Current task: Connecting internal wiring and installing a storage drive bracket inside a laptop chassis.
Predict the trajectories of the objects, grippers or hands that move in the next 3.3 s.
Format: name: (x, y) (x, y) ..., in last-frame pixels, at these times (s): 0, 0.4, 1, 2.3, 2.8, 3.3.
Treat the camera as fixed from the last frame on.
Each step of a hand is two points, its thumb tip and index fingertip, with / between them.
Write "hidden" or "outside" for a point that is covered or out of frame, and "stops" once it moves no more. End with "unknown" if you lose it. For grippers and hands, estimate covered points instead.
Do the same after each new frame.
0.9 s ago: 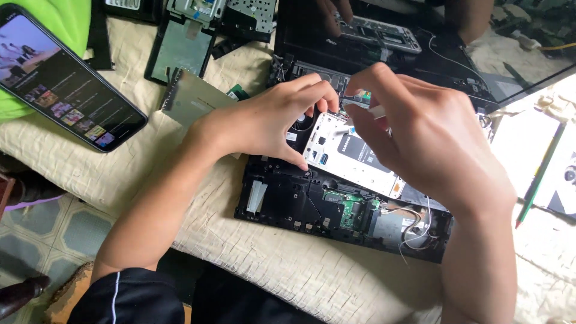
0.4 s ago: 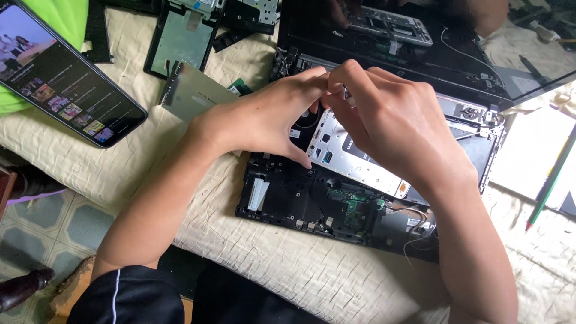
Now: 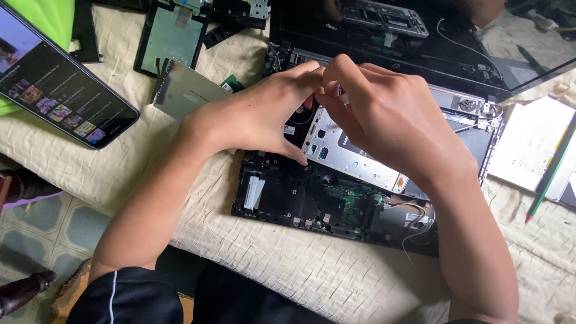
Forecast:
disassembled white Samsung phone frame: (355, 153) (365, 147) (364, 146) (364, 146) (370, 144) (392, 138)
white pen-shaped tool: (344, 97) (503, 111) (500, 134) (495, 132) (519, 131) hidden
left hand: (310, 169)/(332, 98) (308, 168)/(332, 106) (303, 165)/(336, 108) (302, 157)/(338, 110) (335, 125)/(350, 104) (350, 109)/(361, 104)
right hand: (325, 94)/(338, 87) (460, 108)/(475, 83) (472, 130)/(479, 129) (463, 142)/(474, 132) (478, 137)/(498, 121) unknown

